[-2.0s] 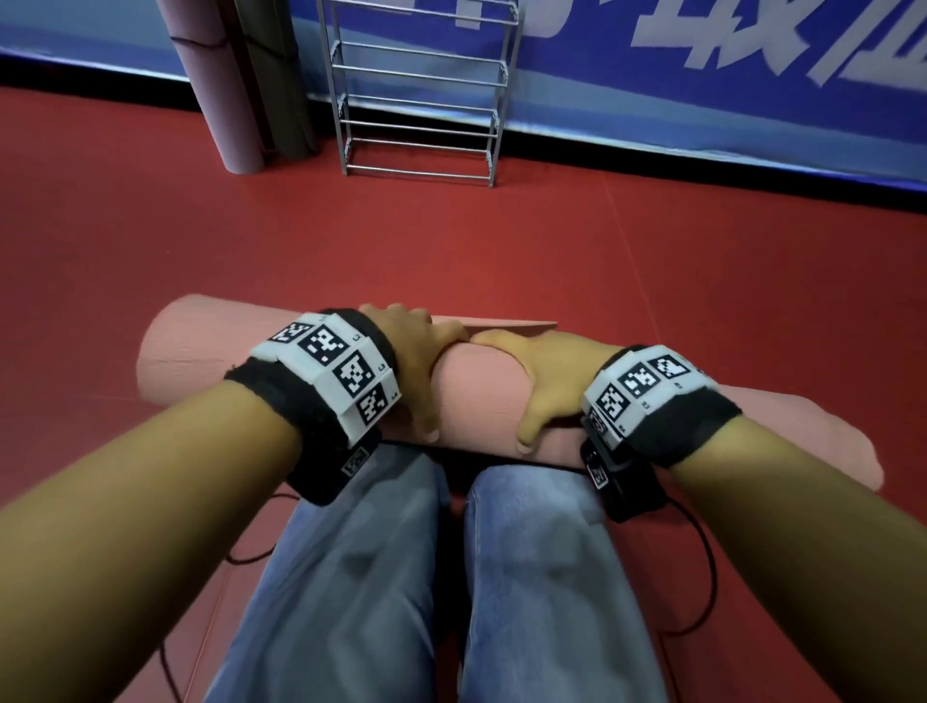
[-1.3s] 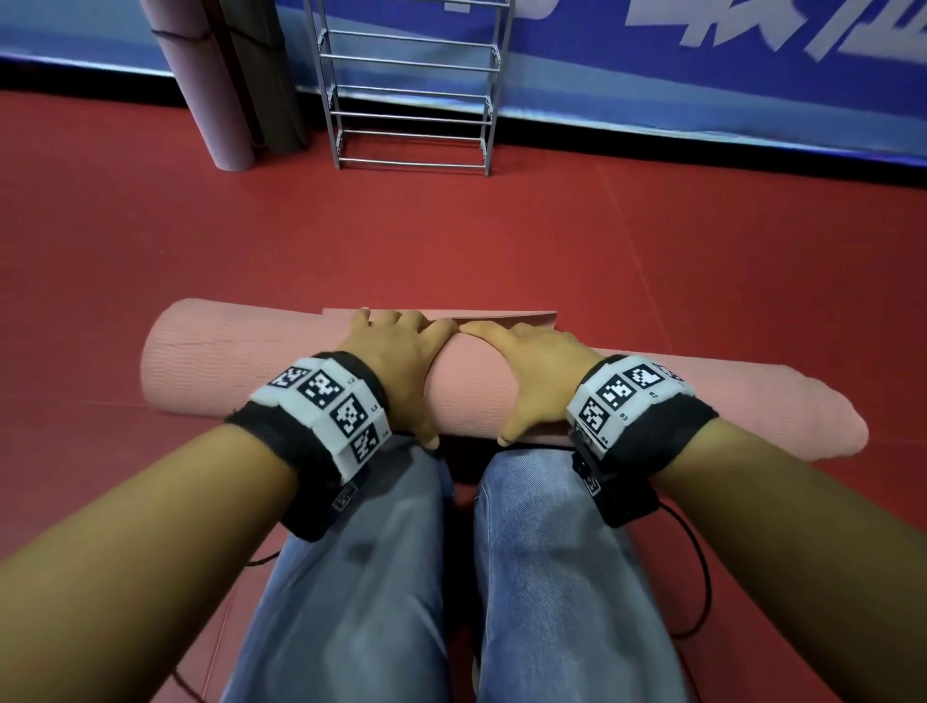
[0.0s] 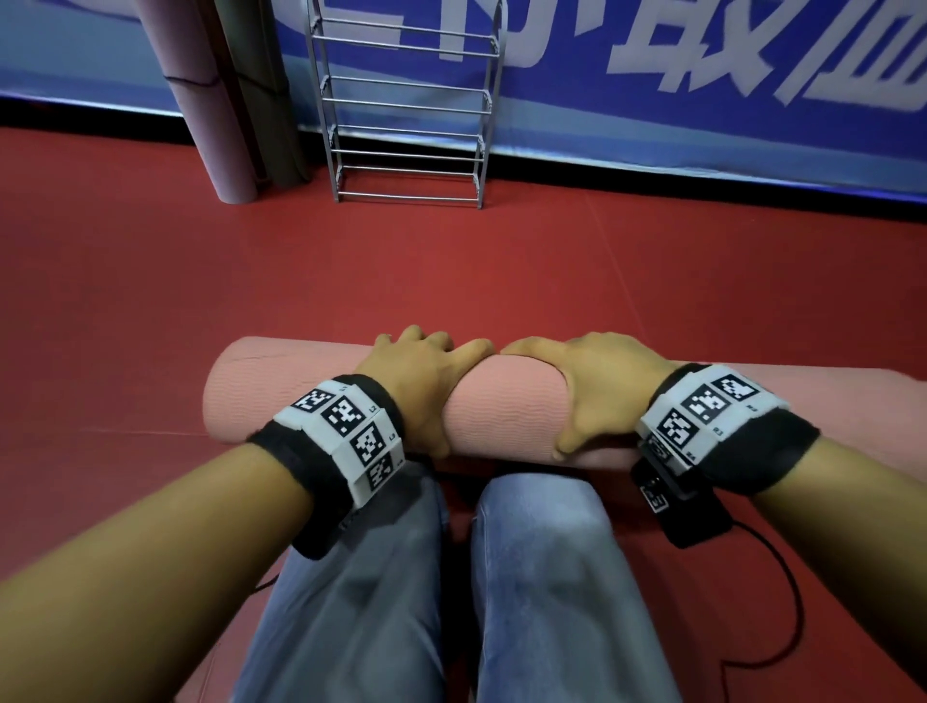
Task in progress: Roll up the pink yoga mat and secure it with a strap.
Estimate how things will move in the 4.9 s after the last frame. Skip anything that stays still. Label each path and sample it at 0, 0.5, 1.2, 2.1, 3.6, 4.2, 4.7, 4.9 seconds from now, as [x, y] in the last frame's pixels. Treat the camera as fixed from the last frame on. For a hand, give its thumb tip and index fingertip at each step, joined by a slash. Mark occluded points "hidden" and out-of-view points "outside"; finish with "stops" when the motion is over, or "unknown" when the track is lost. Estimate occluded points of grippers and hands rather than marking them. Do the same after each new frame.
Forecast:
pink yoga mat: [519, 406] [503, 416] [503, 409] [499, 403] [491, 413] [490, 404] [486, 401] [488, 408]
left hand: [453, 458]/[486, 355] [438, 469]/[470, 362] [447, 444]/[457, 379] [440, 461]/[469, 341] [425, 469]/[462, 357] [427, 466]/[460, 340] [433, 446]/[456, 361] [436, 449]/[456, 372]
right hand: [553, 455]/[499, 350] [529, 466]/[481, 365] [535, 455]/[477, 354] [503, 456]/[483, 342] [500, 465]/[481, 348] [498, 458]/[475, 347] [502, 453]/[476, 348] [514, 455]/[481, 357]

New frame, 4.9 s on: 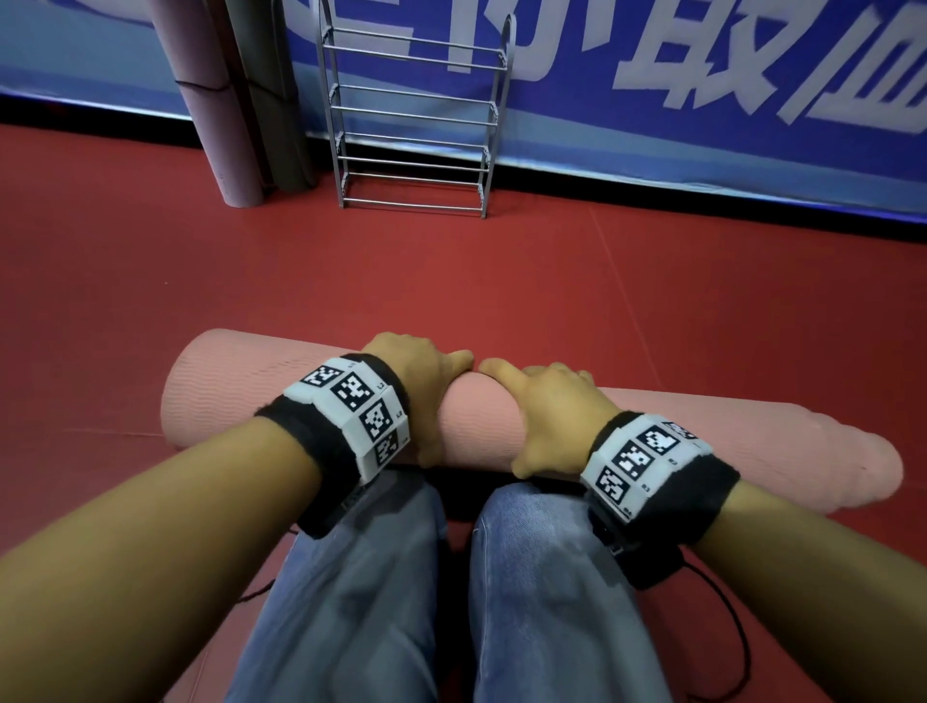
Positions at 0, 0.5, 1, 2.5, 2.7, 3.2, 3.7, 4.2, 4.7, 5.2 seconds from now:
left hand: [434, 462]/[456, 384] [434, 485]/[458, 368] [435, 473]/[462, 346] [447, 479]/[476, 366] [445, 497]/[469, 351] [442, 461]/[461, 348] [434, 453]/[462, 345] [417, 473]/[449, 371] [461, 493]/[489, 352] [451, 474]/[472, 338]
right hand: [512, 470]/[481, 369] [503, 481]/[472, 358] [507, 480]/[484, 351] [498, 506]/[487, 361] [500, 491]/[484, 359] [503, 504]/[483, 355] [514, 466]/[485, 355] [540, 489]/[496, 353] [506, 481]/[494, 349] [505, 478]/[495, 349]

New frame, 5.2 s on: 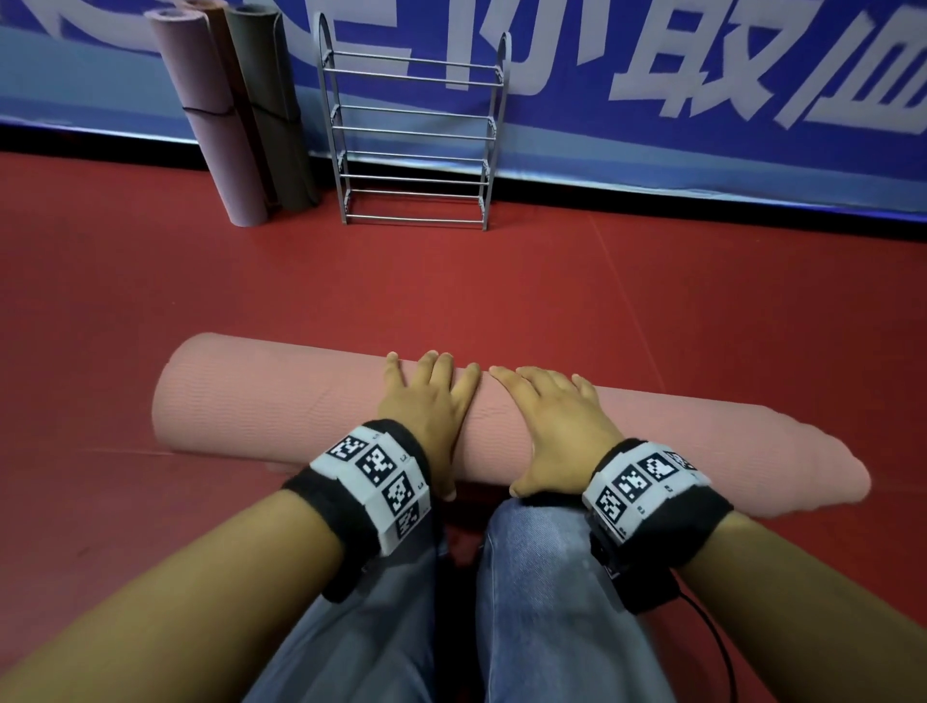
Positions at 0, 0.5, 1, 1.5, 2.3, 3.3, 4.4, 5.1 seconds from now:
pink yoga mat: [492, 431] [487, 424] [493, 431] [493, 449] [487, 436] [485, 428] [486, 422] [494, 456]
left hand: [453, 491]/[472, 353] [445, 480]/[466, 357] [447, 473]/[465, 380] [436, 511]/[470, 366] [435, 502]/[457, 356] [443, 488]/[462, 355] [435, 460]/[461, 357] [430, 509]/[458, 388]
right hand: [508, 494]/[495, 363] [508, 488]/[491, 364] [521, 484]/[496, 371] [522, 523]/[488, 378] [501, 507]/[485, 364] [498, 492]/[491, 362] [514, 481]/[489, 366] [532, 522]/[486, 376]

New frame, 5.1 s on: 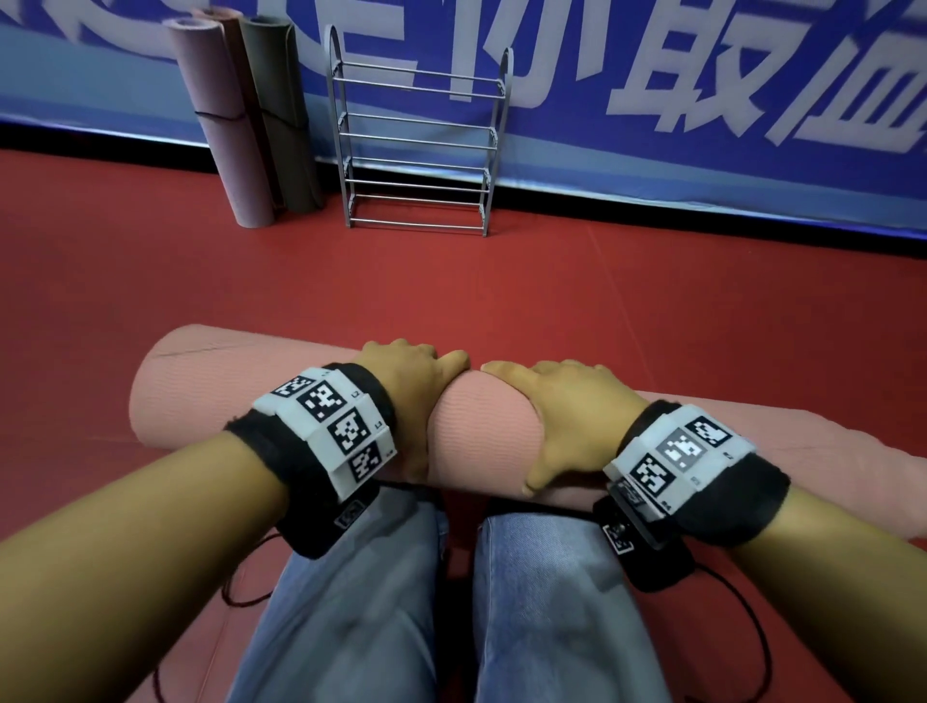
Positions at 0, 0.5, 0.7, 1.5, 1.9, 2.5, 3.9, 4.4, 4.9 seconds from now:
pink yoga mat: [490, 432] [492, 427] [490, 424] [490, 414] [487, 411] [488, 406] [490, 412] [487, 410] [482, 405]
left hand: [430, 478]/[458, 371] [428, 486]/[476, 360] [435, 473]/[476, 359] [445, 454]/[470, 350] [440, 462]/[468, 345] [439, 449]/[466, 345] [434, 481]/[468, 344] [437, 456]/[468, 342] [434, 450]/[462, 340]
right hand: [523, 491]/[483, 360] [516, 482]/[483, 358] [503, 488]/[489, 353] [500, 482]/[496, 351] [497, 468]/[489, 345] [510, 460]/[490, 349] [495, 471]/[491, 350] [498, 484]/[486, 348] [499, 464]/[483, 346]

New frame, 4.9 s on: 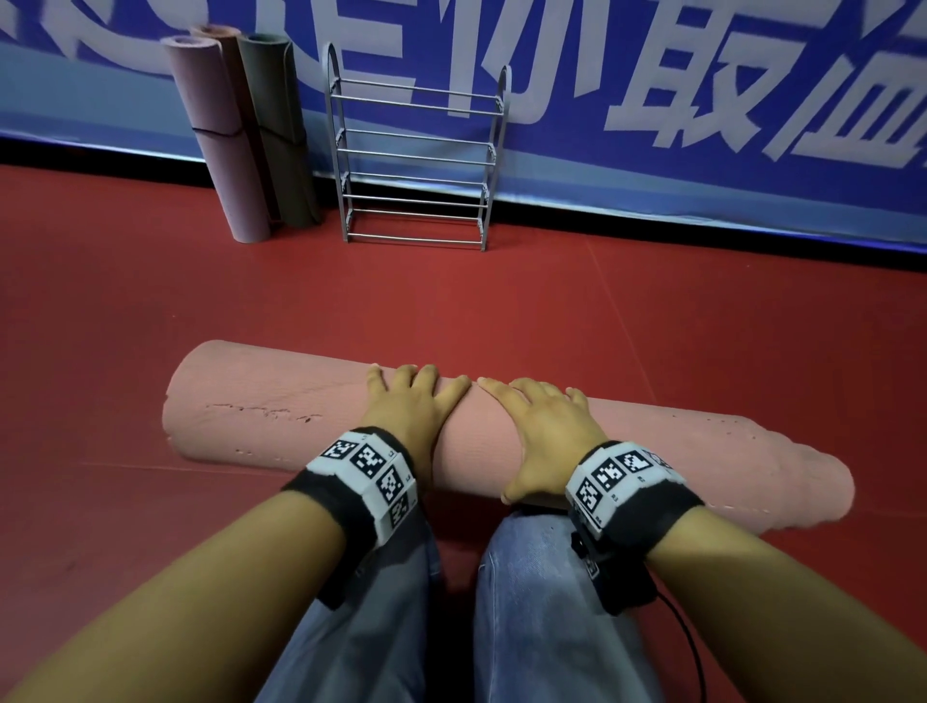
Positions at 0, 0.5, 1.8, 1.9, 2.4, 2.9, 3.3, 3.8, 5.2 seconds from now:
pink yoga mat: [484, 439] [495, 462] [484, 437] [492, 437] [505, 440] [489, 444] [501, 431] [549, 389] [480, 331]
left hand: [433, 487]/[462, 369] [443, 516]/[472, 390] [442, 427]/[433, 394] [434, 427]/[415, 406] [439, 484]/[470, 365] [406, 489]/[456, 370] [417, 477]/[451, 384] [495, 376]/[443, 339] [487, 335]/[434, 268]
right hand: [501, 503]/[484, 375] [526, 532]/[495, 386] [496, 489]/[472, 369] [509, 485]/[482, 371] [541, 488]/[500, 380] [500, 506]/[478, 366] [504, 465]/[483, 363] [551, 407]/[553, 325] [488, 385]/[528, 316]

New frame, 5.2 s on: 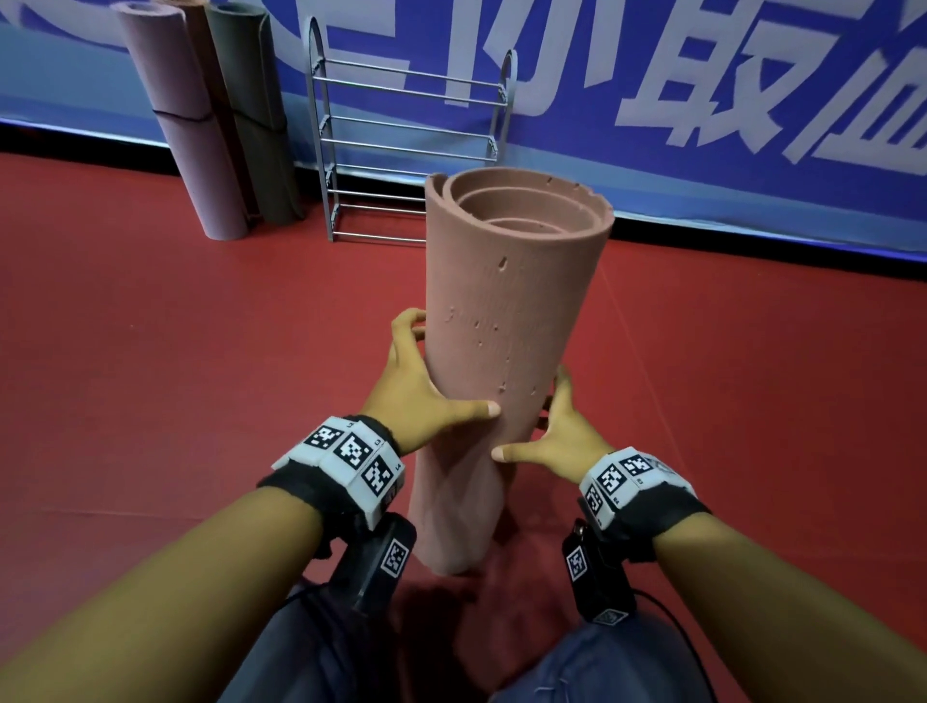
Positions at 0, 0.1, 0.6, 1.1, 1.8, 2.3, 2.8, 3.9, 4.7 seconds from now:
pink yoga mat: [488, 391] [490, 389] [493, 392] [483, 385] [492, 407] [488, 405] [500, 407] [501, 400] [471, 404]
left hand: [501, 410]/[430, 311] [504, 400]/[437, 296] [510, 371]/[437, 249] [508, 333]/[431, 244] [503, 388]/[452, 274] [498, 385]/[446, 255] [519, 390]/[463, 237] [497, 259]/[507, 232] [449, 265]/[421, 202]
right hand: [496, 457]/[545, 364] [506, 451]/[545, 358] [540, 428]/[568, 314] [522, 381]/[549, 292] [519, 427]/[543, 318] [514, 432]/[546, 316] [526, 425]/[566, 298] [603, 237]/[558, 241] [558, 278]/[527, 274]

